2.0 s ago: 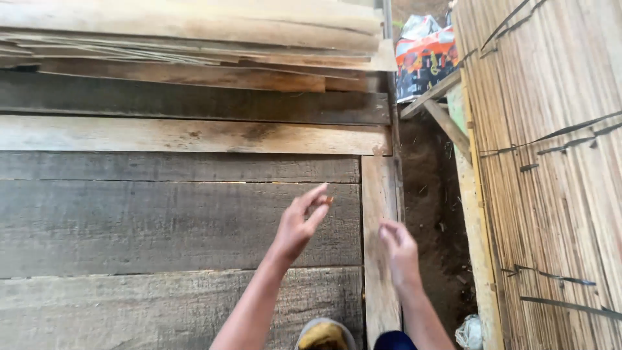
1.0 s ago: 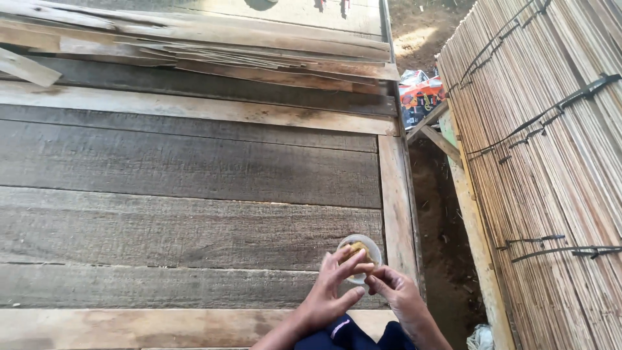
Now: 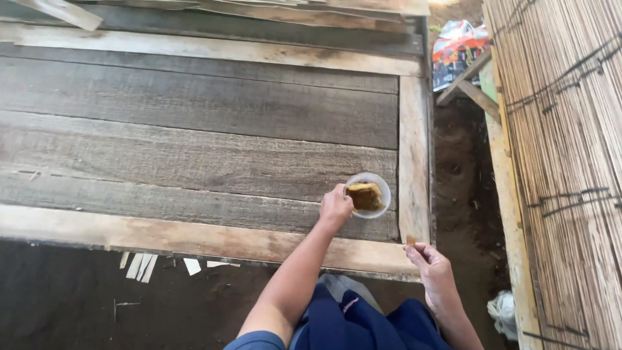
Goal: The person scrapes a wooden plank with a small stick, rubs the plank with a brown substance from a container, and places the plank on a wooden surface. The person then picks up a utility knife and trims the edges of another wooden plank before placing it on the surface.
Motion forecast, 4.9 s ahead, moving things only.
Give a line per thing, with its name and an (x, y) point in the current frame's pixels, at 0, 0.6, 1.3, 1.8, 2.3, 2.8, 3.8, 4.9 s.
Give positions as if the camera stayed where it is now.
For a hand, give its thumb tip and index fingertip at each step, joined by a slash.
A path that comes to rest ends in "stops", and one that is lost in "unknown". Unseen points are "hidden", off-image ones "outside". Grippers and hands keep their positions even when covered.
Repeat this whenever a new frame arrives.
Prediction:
clear plastic cup with yellow-brown sponge: (367, 195) (222, 253) outside outside outside outside outside outside
short piece of brown paper tape: (411, 241) (307, 223) outside outside outside outside outside outside
left hand: (344, 200)/(349, 194) (188, 273)/(195, 265) outside unknown
right hand: (408, 249)/(405, 248) (307, 236)/(308, 229) (4, 273)/(8, 272) outside outside outside outside outside

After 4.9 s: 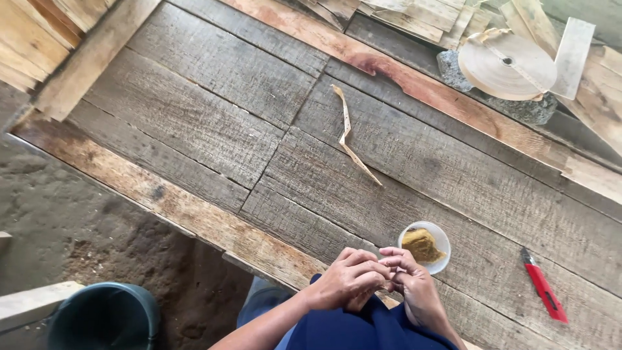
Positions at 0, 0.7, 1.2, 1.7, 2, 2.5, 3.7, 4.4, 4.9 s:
short piece of brown paper tape: (391, 282) (248, 275) hidden hidden hidden hidden (241, 279) stops
long thin strip of paper tape: (344, 140) (344, 140) (344, 140) (344, 140) (344, 140) (344, 140) (419, 244) (443, 253) (451, 266)
left hand: (379, 280)/(387, 283) (246, 285)/(245, 271) (245, 268)/(212, 250) (240, 269)/(207, 251) (244, 270)/(209, 250) (248, 246)/(219, 224) (393, 248)/(390, 255) (398, 262)/(407, 268) (433, 270)/(431, 277)
right hand: (389, 278)/(380, 268) (421, 250)/(422, 235) (311, 284)/(304, 275) (268, 276)/(249, 266) (277, 268)/(258, 254) (359, 173)/(366, 163) (463, 228)/(473, 220) (437, 253)/(432, 249) (457, 271)/(454, 269)

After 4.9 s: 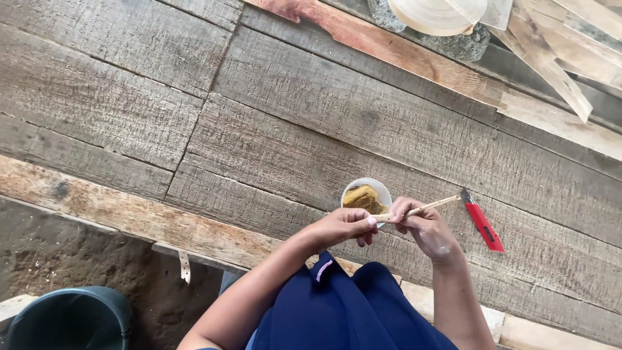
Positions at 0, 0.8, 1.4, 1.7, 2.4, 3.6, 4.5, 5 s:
long thin strip of paper tape: (398, 216) (379, 207) (361, 204) (352, 217) (339, 244) (230, 291) (161, 260) (153, 257)
left hand: (375, 223)/(375, 231) (374, 219)/(370, 220) (362, 197)/(352, 215) (352, 217)/(347, 227) (323, 262)/(328, 259) (228, 301)/(231, 295) (163, 262)/(164, 272) (161, 254)/(162, 258)
right hand: (398, 220)/(394, 219) (397, 203)/(394, 193) (356, 227)/(363, 200) (352, 230)/(359, 200) (367, 220)/(355, 229) (234, 291)/(239, 291) (167, 254)/(174, 246) (168, 253)/(174, 239)

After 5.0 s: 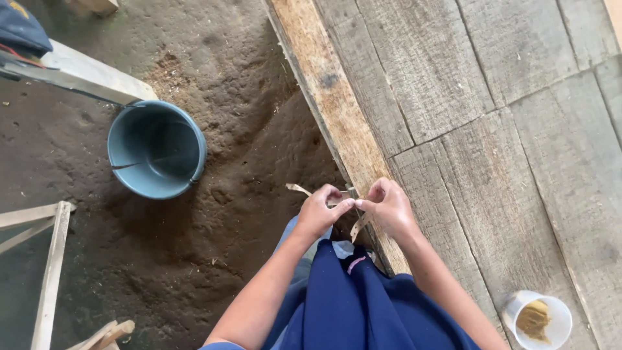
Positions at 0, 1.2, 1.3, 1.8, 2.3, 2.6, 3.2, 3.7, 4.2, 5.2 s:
clear plastic cup with yellow-brown sponge: (537, 321) (537, 321) (537, 321) (510, 297) (492, 292) (475, 293) (466, 295) (466, 295) (466, 295) (552, 341)
long thin strip of paper tape: (342, 197) (363, 233) (363, 233) (363, 233) hidden hidden hidden hidden hidden hidden
left hand: (355, 204)/(341, 200) (456, 247)/(453, 226) (499, 288)/(501, 263) (520, 314)/(521, 295) (526, 329)/(528, 311) (517, 335)/(520, 304) (502, 312)/(507, 296) (576, 338)/(585, 321) outside (524, 345)/(536, 345)
right hand: (358, 207)/(370, 200) outside outside (532, 348)/(548, 335) outside outside outside outside outside outside

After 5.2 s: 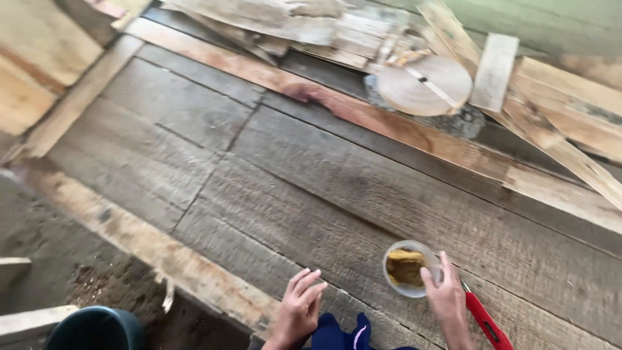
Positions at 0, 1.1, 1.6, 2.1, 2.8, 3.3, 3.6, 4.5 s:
clear plastic cup with yellow-brown sponge: (411, 269) (389, 257) stops
stack of tan veneer sheets: (326, 39) (326, 39) (326, 39) (326, 39) (326, 39) (326, 39) (318, 45) (307, 22)
bunch of weathered grey veneer sheets: (262, 15) (262, 15) (262, 15) (262, 15) (262, 15) (242, 4) (247, 5) outside
left hand: (318, 292)/(326, 285) (216, 207)/(219, 194) (240, 152)/(243, 141) (266, 76)/(263, 75) (257, 49)/(250, 56) (257, 29)/(252, 39) (261, 26)/(258, 34) outside/(255, 3)
right hand: (425, 268)/(444, 250) (321, 234)/(330, 218) (319, 175)/(320, 165) (314, 162)/(313, 155) (311, 107)/(313, 97) (345, 71)/(343, 44) (349, 71)/(346, 45) (324, 22)/(322, 16)

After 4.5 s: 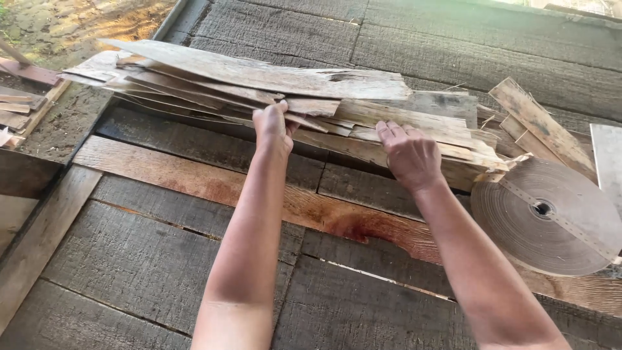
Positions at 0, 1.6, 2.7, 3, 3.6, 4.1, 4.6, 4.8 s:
stack of tan veneer sheets: (355, 134) outside outside outside stops
tan veneer sheet with dark marks: hidden (277, 344) outside outside outside outside outside outside
bunch of weathered grey veneer sheets: (255, 76) (300, 201) stops
left hand: (281, 102)/(266, 105) outside outside outside outside outside outside outside
right hand: (389, 140)/(381, 129) outside outside outside outside outside outside outside

